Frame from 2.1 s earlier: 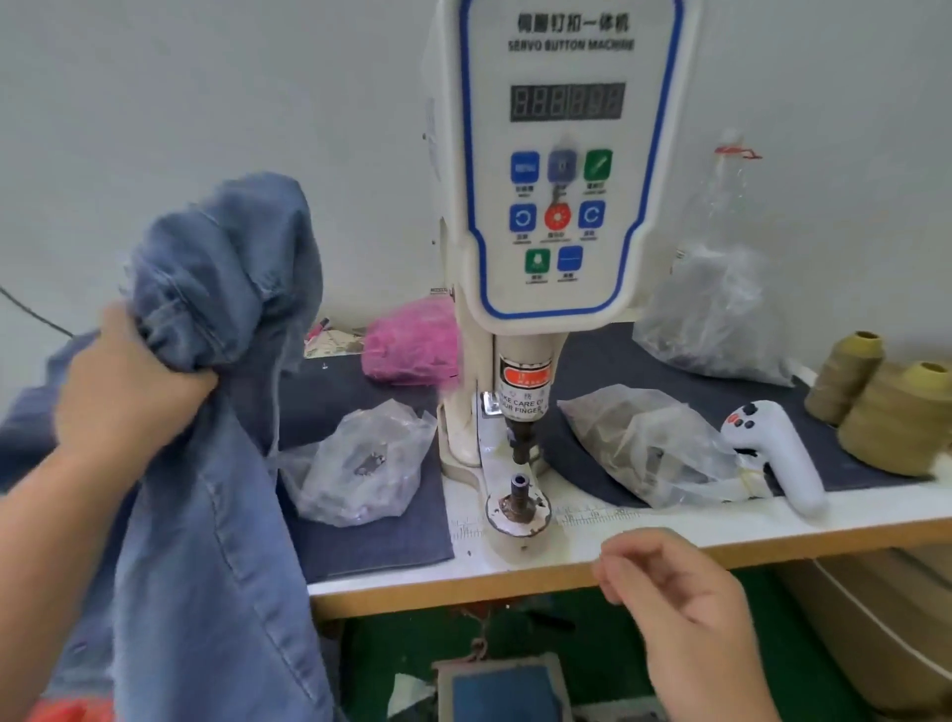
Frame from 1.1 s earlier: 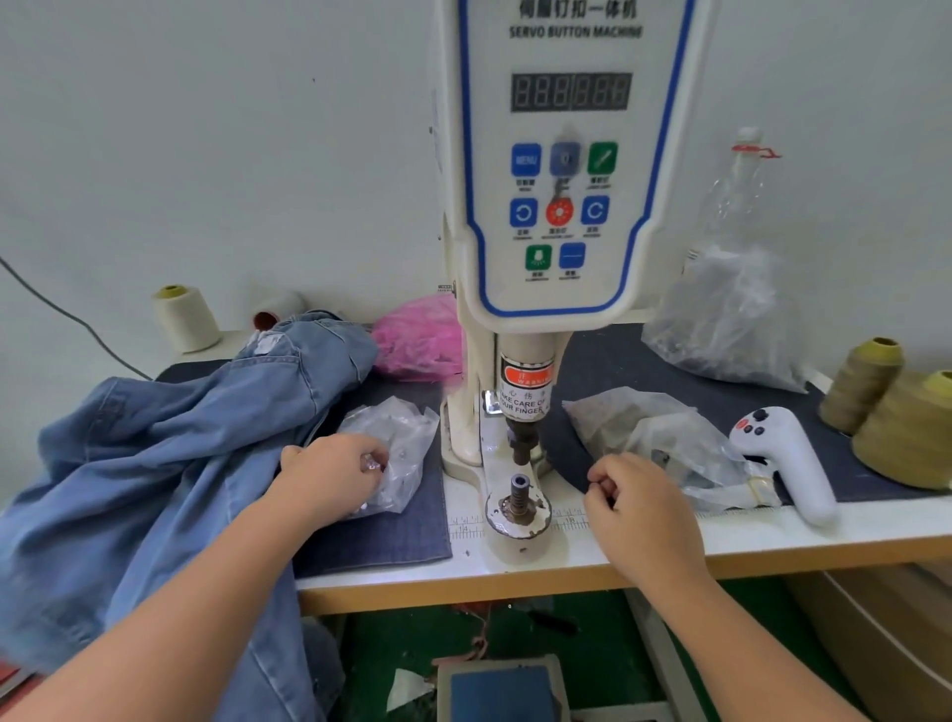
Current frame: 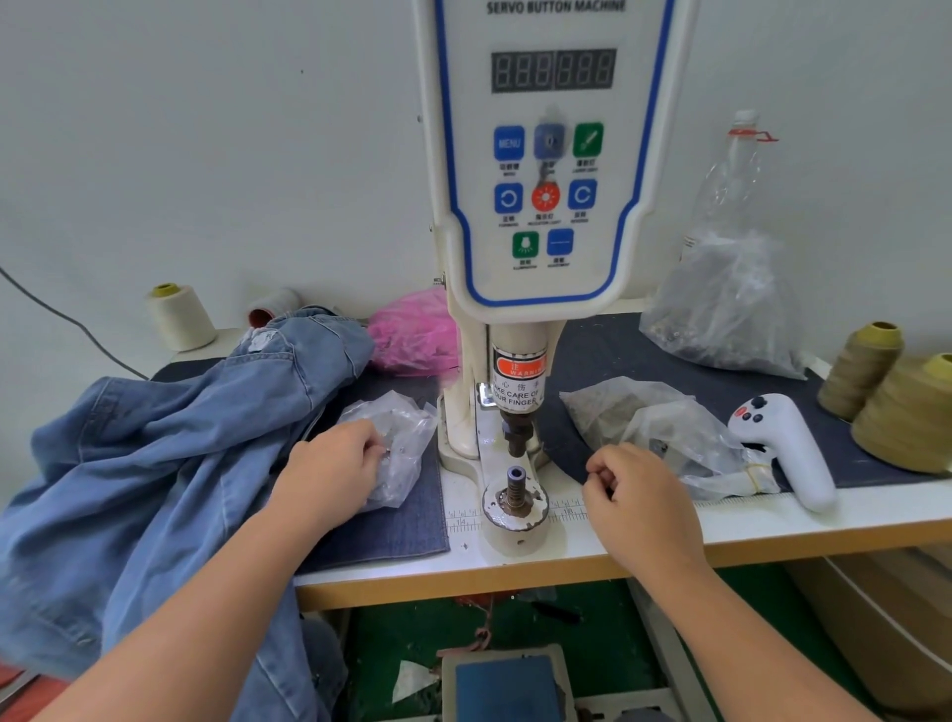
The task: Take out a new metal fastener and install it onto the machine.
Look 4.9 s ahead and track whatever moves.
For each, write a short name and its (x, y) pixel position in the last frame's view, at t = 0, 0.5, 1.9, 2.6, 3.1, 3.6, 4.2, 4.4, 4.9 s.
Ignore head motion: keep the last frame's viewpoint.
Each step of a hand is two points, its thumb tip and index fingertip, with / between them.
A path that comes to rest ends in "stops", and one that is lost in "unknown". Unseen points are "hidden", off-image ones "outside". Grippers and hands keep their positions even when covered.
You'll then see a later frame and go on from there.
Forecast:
small silver fastener: hidden hidden hidden (501, 455) (502, 453) (509, 461) (513, 467) stops
left hand: (374, 440)/(378, 453) (372, 472)/(390, 479) (391, 422)/(400, 425) (498, 453)/(504, 459) (494, 452)/(513, 453) (504, 456)/(512, 471) (513, 462)/(507, 430) (511, 464)/(508, 431) (422, 447)/(432, 446)
right hand: (594, 477)/(587, 475) (593, 477)/(586, 478) (593, 472)/(585, 471) (593, 475)/(587, 474) (595, 474)/(589, 473) (594, 473)/(588, 471) (595, 474)/(588, 472) (595, 474)/(588, 472) (620, 458)/(606, 456)

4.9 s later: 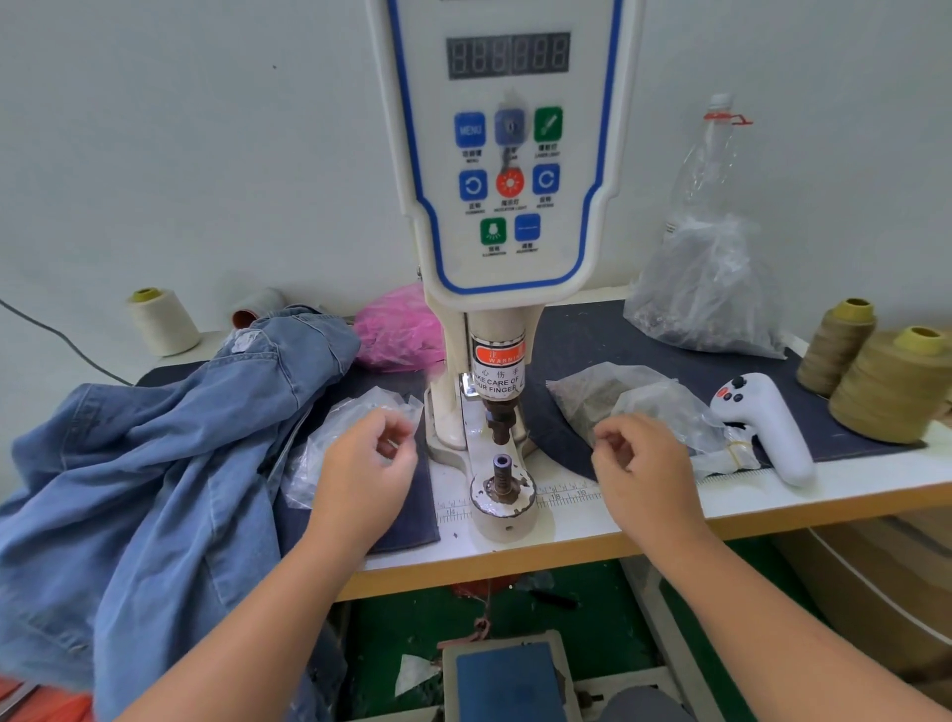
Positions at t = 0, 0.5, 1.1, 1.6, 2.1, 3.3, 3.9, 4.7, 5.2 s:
left hand: (410, 439)/(419, 438) (386, 449)/(396, 446) (389, 451)/(397, 451) stops
right hand: (605, 442)/(592, 440) (657, 432)/(641, 449) (641, 445)/(633, 458) (644, 445)/(633, 443) (642, 422)/(638, 432) (503, 461)/(506, 450) (487, 448)/(498, 407) (492, 451)/(509, 427) (506, 465)/(518, 427)

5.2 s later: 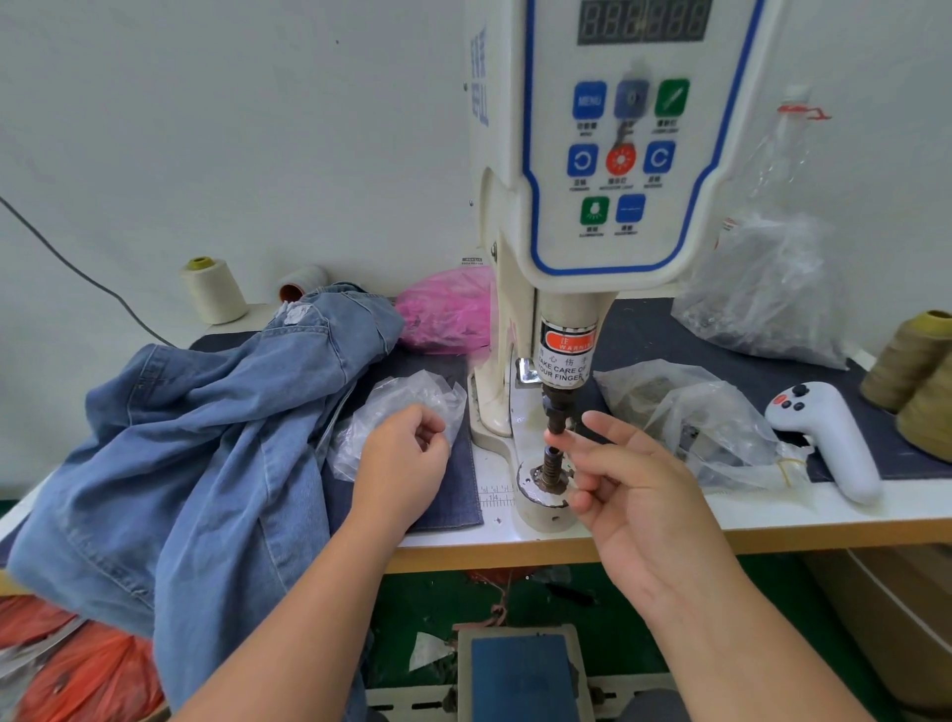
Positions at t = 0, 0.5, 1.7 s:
right hand: (561, 455)/(574, 418) (573, 464)/(577, 417) (610, 473)/(594, 444)

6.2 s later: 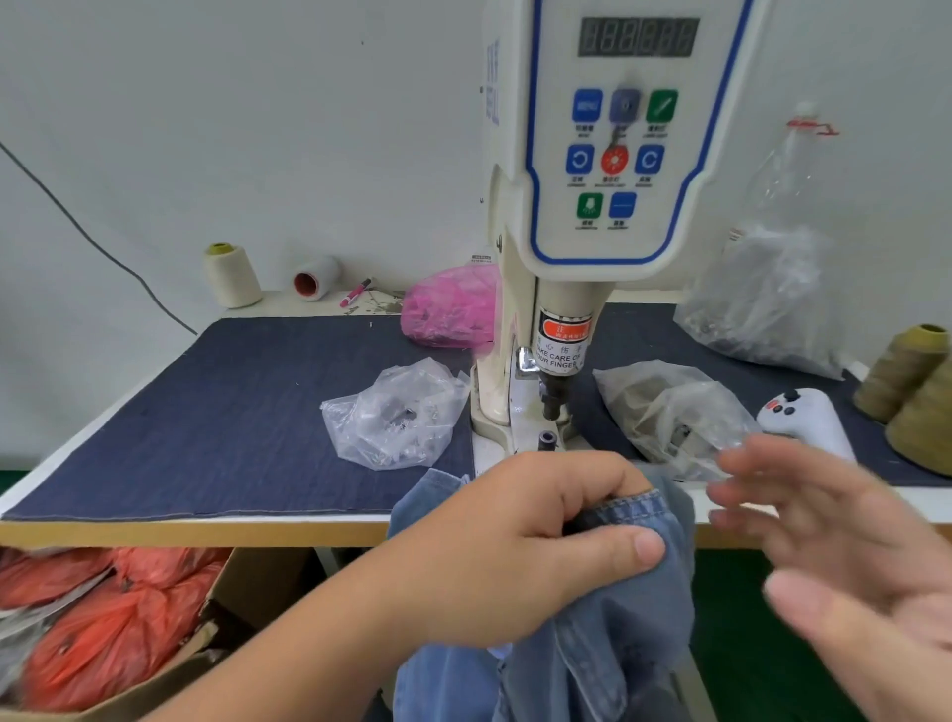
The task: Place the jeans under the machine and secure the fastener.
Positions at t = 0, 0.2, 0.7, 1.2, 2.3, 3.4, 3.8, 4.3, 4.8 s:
blue denim jeans: hidden (557, 630) (573, 587) (546, 552) (548, 550) (540, 564) (541, 566) (549, 576) (555, 552)

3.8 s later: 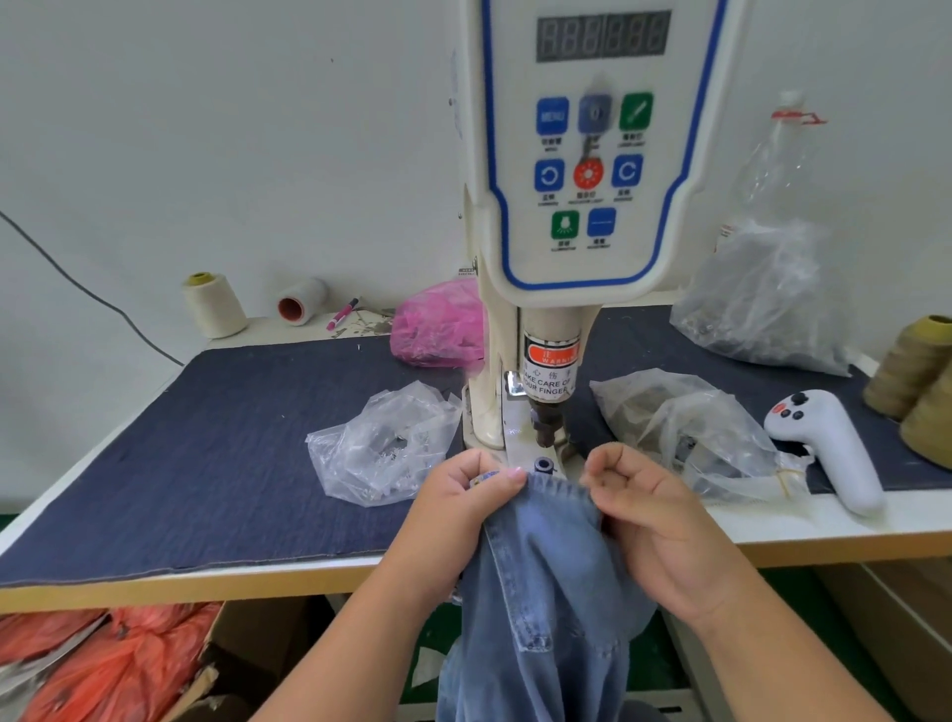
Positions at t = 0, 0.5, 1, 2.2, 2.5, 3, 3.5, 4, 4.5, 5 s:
blue denim jeans: (543, 610) (549, 632) (557, 597) (548, 592) (550, 590) (547, 595) stops
left hand: (529, 476)/(492, 502) (560, 536)/(519, 559) (519, 456)/(507, 487) (513, 456)/(513, 483) (509, 459)/(511, 486) (509, 462)/(498, 490) stops
right hand: (578, 500)/(584, 480) (584, 622)/(570, 602) (595, 497)/(604, 495) (581, 474)/(581, 496) (577, 474)/(583, 502) (580, 474)/(581, 501) (580, 474)/(576, 501) (582, 478)/(580, 501) (584, 476)/(577, 495) (584, 473)/(579, 492)

